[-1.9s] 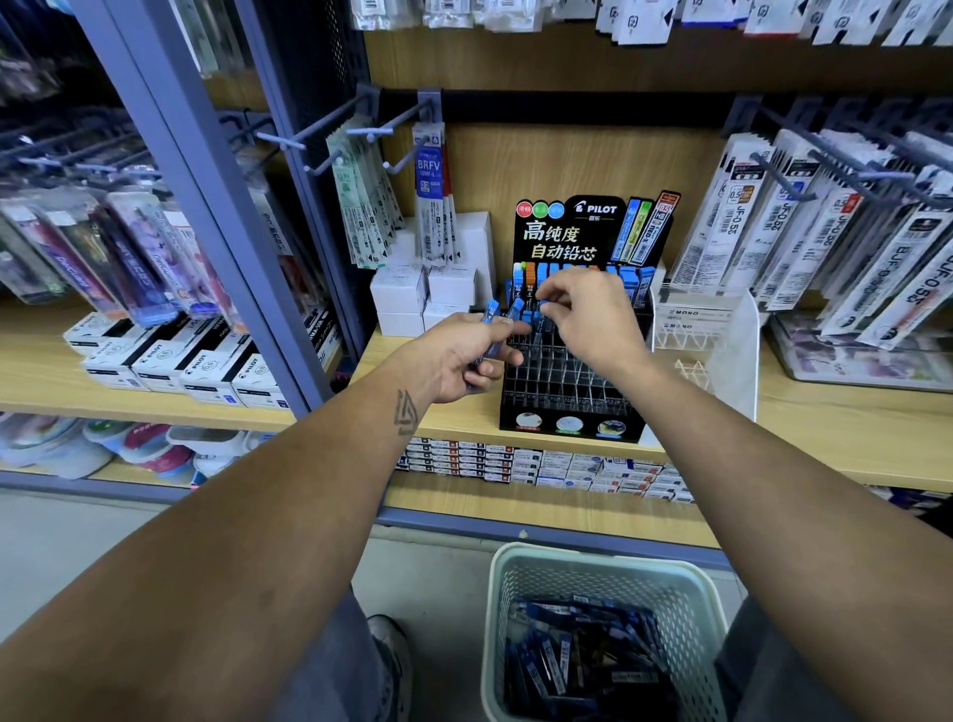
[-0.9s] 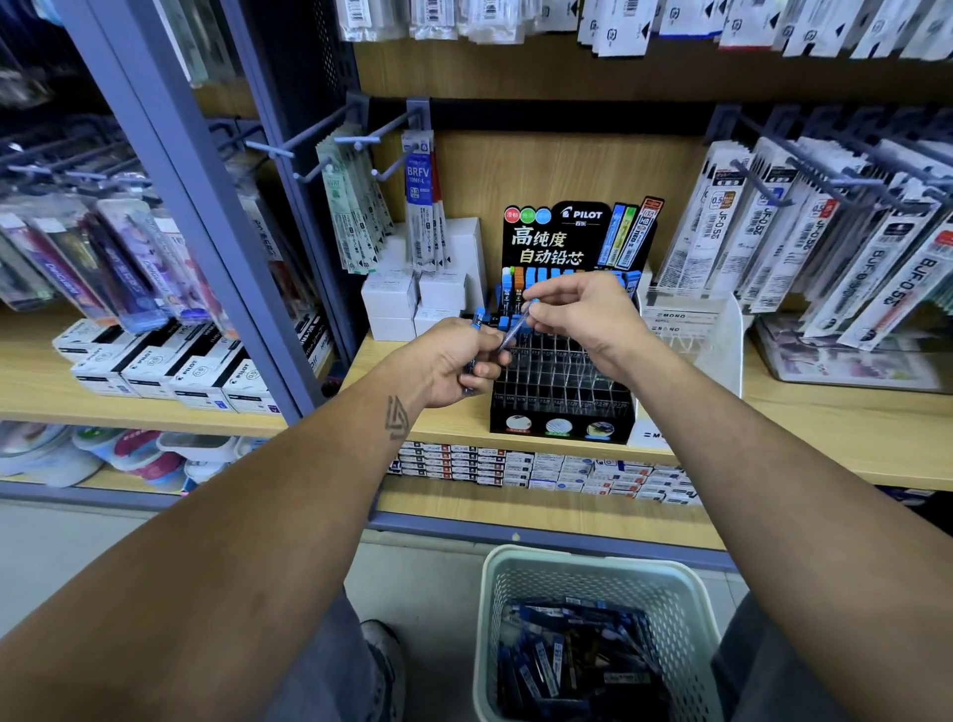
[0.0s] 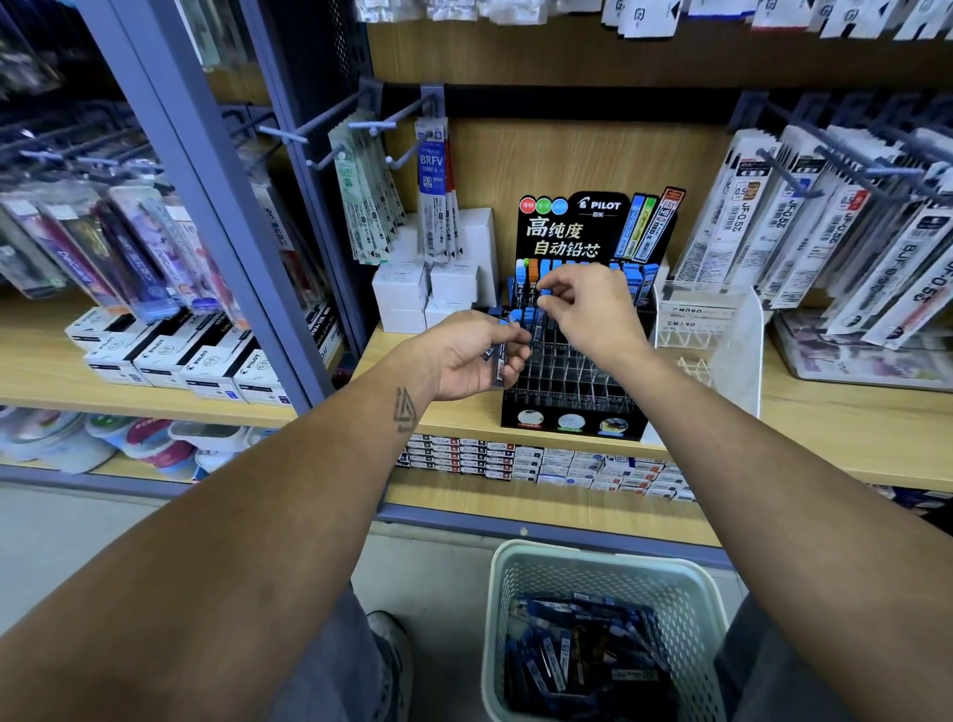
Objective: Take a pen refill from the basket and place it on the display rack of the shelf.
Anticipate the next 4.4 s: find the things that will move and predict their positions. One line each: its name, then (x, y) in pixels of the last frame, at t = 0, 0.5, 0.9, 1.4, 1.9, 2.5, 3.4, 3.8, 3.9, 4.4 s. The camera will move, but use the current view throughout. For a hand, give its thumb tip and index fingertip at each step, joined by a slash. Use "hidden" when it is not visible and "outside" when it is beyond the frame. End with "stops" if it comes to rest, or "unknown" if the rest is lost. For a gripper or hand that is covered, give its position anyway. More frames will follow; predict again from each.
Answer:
blue-capped lead refill tube: (502, 345) (490, 326) (492, 324) (489, 330) (489, 330) (500, 337) (515, 326) hidden hidden hidden
blue-capped lead refill tube: hidden hidden hidden hidden hidden (503, 301) (477, 319) (490, 324) (495, 327) (518, 322)
left hand: (517, 336)/(527, 345) (505, 318)/(508, 333) (509, 318)/(510, 331) (505, 314)/(507, 333) (492, 328)/(509, 334) (508, 323)/(519, 326) (484, 328)/(481, 324) (500, 340)/(489, 331) (504, 345)/(491, 333) (493, 364)/(498, 340)
right hand: (543, 297)/(540, 283) (538, 299)/(534, 285) (540, 301)/(536, 287) (530, 302)/(526, 293) (522, 309)/(516, 305) (519, 308)/(518, 301) (522, 298)/(517, 287) (517, 316)/(517, 307) (518, 317)/(517, 310) (528, 298)/(525, 289)

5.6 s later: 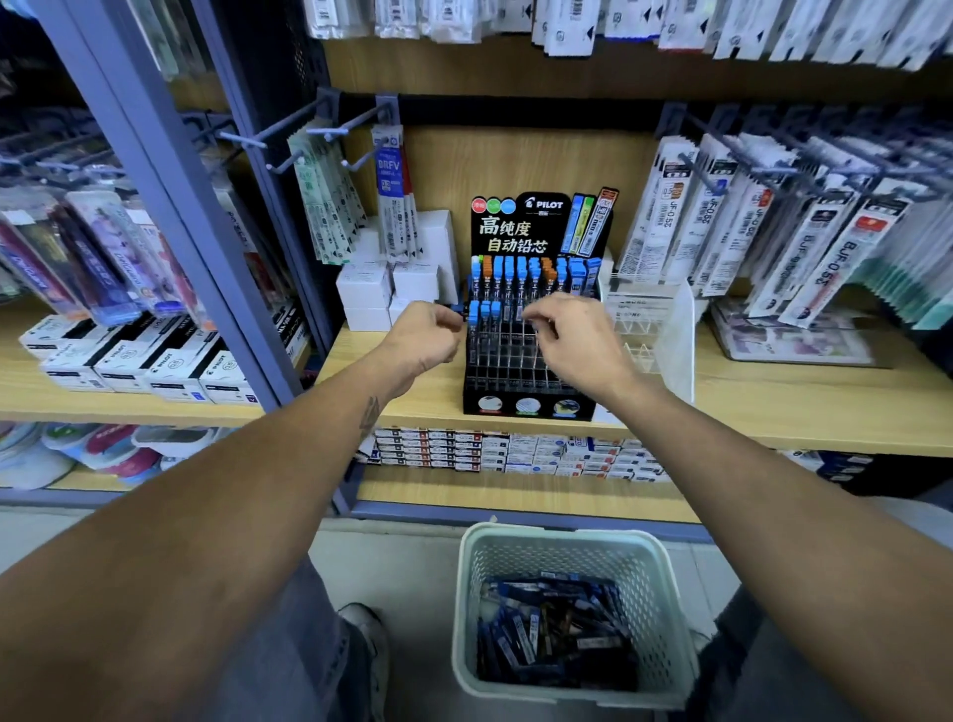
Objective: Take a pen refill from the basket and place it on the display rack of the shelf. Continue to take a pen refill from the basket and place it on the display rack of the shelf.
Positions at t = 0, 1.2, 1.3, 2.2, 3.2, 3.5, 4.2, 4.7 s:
bunch of lead refill cases: hidden hidden hidden (520, 599) (538, 584) (556, 564) (567, 538) (566, 509)
right hand: (547, 323)/(525, 316) (540, 640)/(544, 646) (543, 641)/(541, 649) (568, 625)/(544, 621) (590, 579)/(575, 563) (586, 544)/(568, 568) (599, 526)/(551, 526) (593, 461)/(579, 443)

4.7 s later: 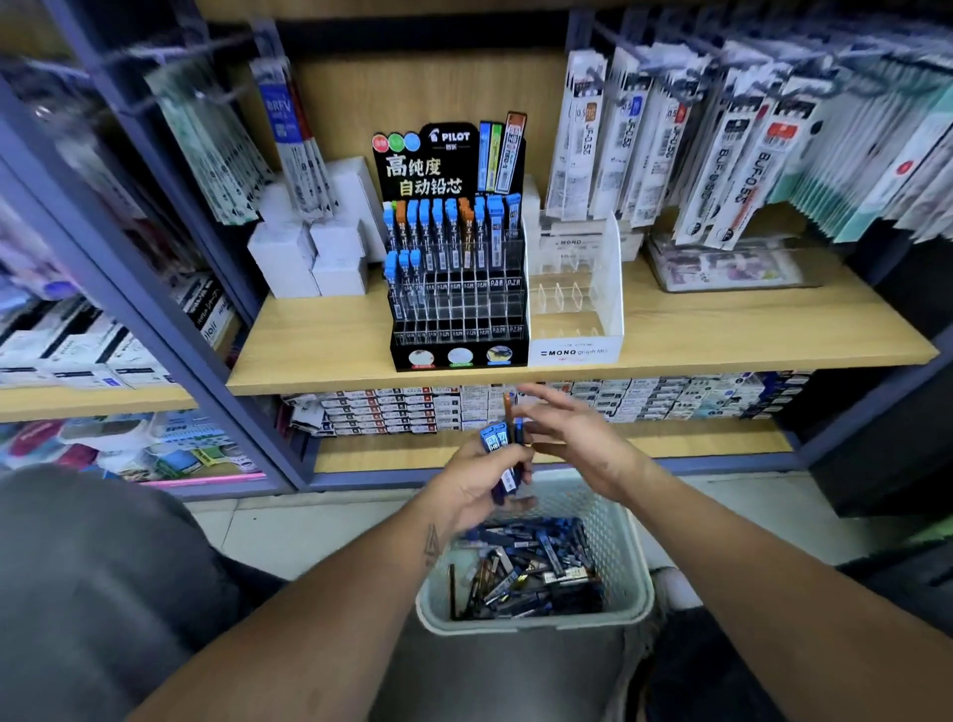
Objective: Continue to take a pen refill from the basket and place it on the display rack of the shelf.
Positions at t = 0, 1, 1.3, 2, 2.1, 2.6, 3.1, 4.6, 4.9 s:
bunch of lead refill cases: (503, 454) (466, 240) (477, 237) (469, 238) (469, 240) (480, 252) (490, 252) (492, 253) (497, 247)
wide blue lead refill case: hidden (508, 238) (512, 235) (518, 199) (517, 201) (513, 221) hidden hidden hidden
wide blue lead refill case: hidden hidden hidden hidden hidden hidden (496, 211) (514, 219) hidden
left hand: (536, 456)/(531, 450) (505, 235)/(518, 245) (513, 234)/(524, 241) (493, 234)/(491, 235) (493, 234)/(490, 237) (508, 250)/(506, 250) (527, 252)/(523, 250) (522, 244)/(521, 244) (528, 241)/(523, 236)
right hand: (525, 404)/(512, 388) (514, 218)/(513, 205) (515, 208)/(516, 205) (526, 177)/(515, 159) (526, 182)/(514, 166) (518, 211)/(507, 190) (492, 199)/(490, 199) (525, 204)/(509, 193) (517, 188)/(508, 192)

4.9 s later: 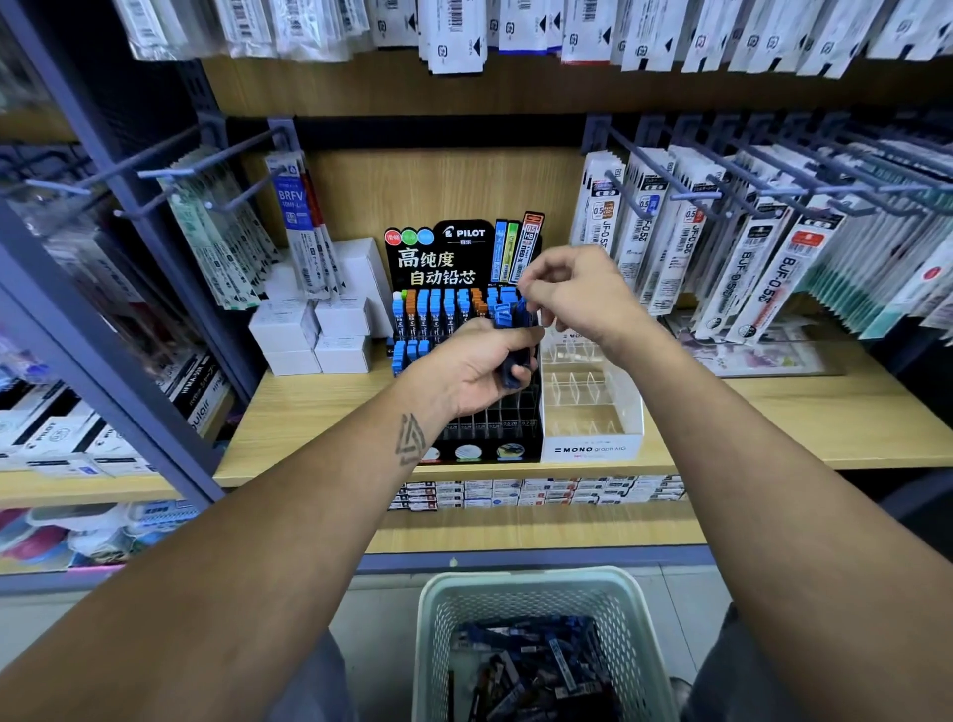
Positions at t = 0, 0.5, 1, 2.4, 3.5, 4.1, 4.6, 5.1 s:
bunch of lead refill cases: (511, 344) (496, 335) (490, 340) (476, 350) (410, 335) (422, 338) (437, 342) (454, 344)
wide blue lead refill case: (521, 330) (526, 330) (537, 305) hidden hidden hidden hidden hidden
orange-capped lead refill tube: hidden (509, 310) (500, 319) (494, 329) (478, 330) (478, 348) hidden hidden
left hand: (544, 341)/(538, 332) (531, 333)/(523, 331) (513, 331)/(504, 333) (513, 344)/(514, 340) (433, 337)/(431, 333) (445, 340)/(440, 333) (464, 344)/(466, 335) (484, 345)/(490, 338)
right hand: (533, 286)/(524, 291) (544, 301)/(536, 297) (545, 278)/(543, 268) (495, 321)/(500, 312) (480, 312)/(474, 304) (488, 334)/(481, 334) (487, 317)/(473, 318) (496, 313)/(495, 301)

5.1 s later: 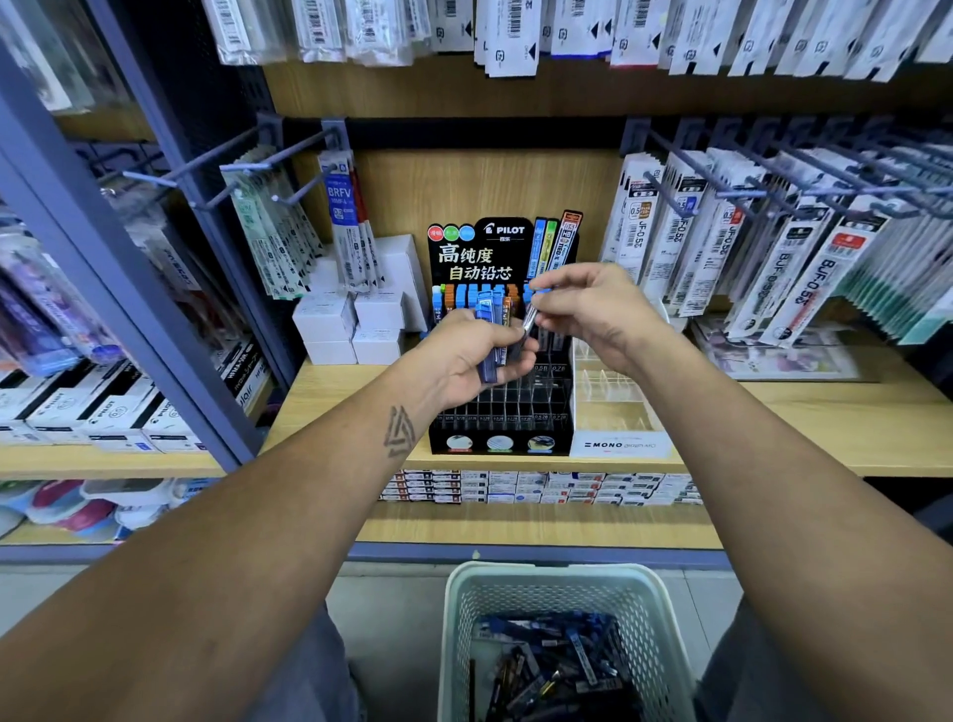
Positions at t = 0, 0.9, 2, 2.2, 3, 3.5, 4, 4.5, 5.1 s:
bunch of lead refill cases: (491, 336) (399, 315) (418, 318) (434, 327) (397, 323) (401, 328) (393, 327) (393, 324) (402, 323)
slim lead refill tube: (530, 316) (454, 336) hidden hidden hidden hidden hidden hidden hidden
blue-capped lead refill tube: hidden hidden hidden (451, 323) (458, 325) (445, 316) (457, 339) (451, 351) hidden
left hand: (521, 338)/(526, 332) (420, 317)/(411, 309) (448, 321)/(458, 318) (460, 335)/(473, 329) (424, 336)/(422, 328) (427, 339)/(430, 344) (414, 345)/(414, 343) (418, 340)/(417, 342) (434, 328)/(434, 332)
right hand: (534, 307)/(534, 295) (459, 316)/(453, 311) (455, 297)/(444, 286) (461, 310)/(456, 295) (474, 302)/(467, 294) (468, 303)/(458, 291) (476, 321)/(475, 309) (450, 335)/(444, 325) (457, 320)/(448, 316)

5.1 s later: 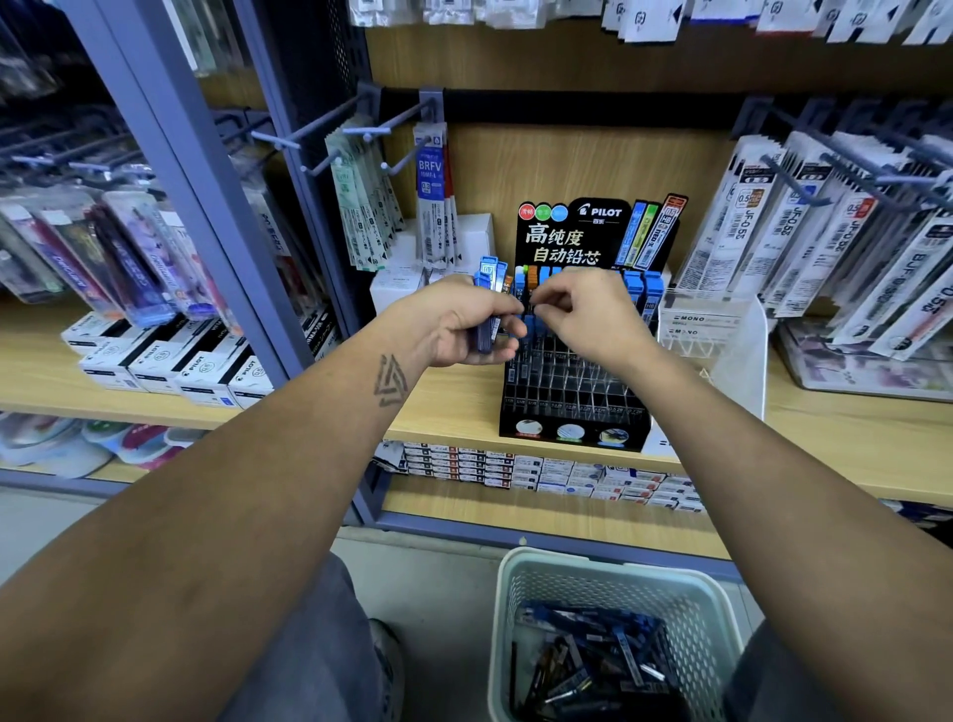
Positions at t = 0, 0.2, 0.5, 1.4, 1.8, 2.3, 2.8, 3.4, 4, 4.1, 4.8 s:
bunch of lead refill cases: (487, 302) (509, 306) (534, 309) (524, 298) (545, 301) (553, 303) (552, 303) (562, 309) (538, 304) (535, 304) (501, 276)
orange-capped lead refill tube: (506, 289) (532, 288) (556, 300) (606, 297) (609, 320) (594, 334) (593, 336) hidden hidden hidden hidden
blue lead refill case: hidden hidden hidden hidden hidden hidden hidden (608, 301) (592, 308) (583, 307) (546, 297)
left hand: (520, 309)/(518, 313) (547, 312)/(546, 317) (568, 330)/(572, 331) (553, 315)/(554, 316) (568, 319)/(563, 316) (580, 322)/(572, 311) (576, 320)/(569, 311) (595, 322)/(601, 325) (571, 318)/(575, 316) (566, 322)/(567, 315) (533, 292)/(527, 288)
right hand: (542, 303)/(533, 298) (547, 281)/(538, 274) (562, 299)/(558, 282) (630, 282)/(626, 265) (616, 296)/(604, 290) (597, 320)/(578, 316) (606, 312)/(593, 310) (620, 296)/(615, 278) (608, 289)/(613, 280) (602, 287)/(607, 278) (565, 303)/(562, 294)

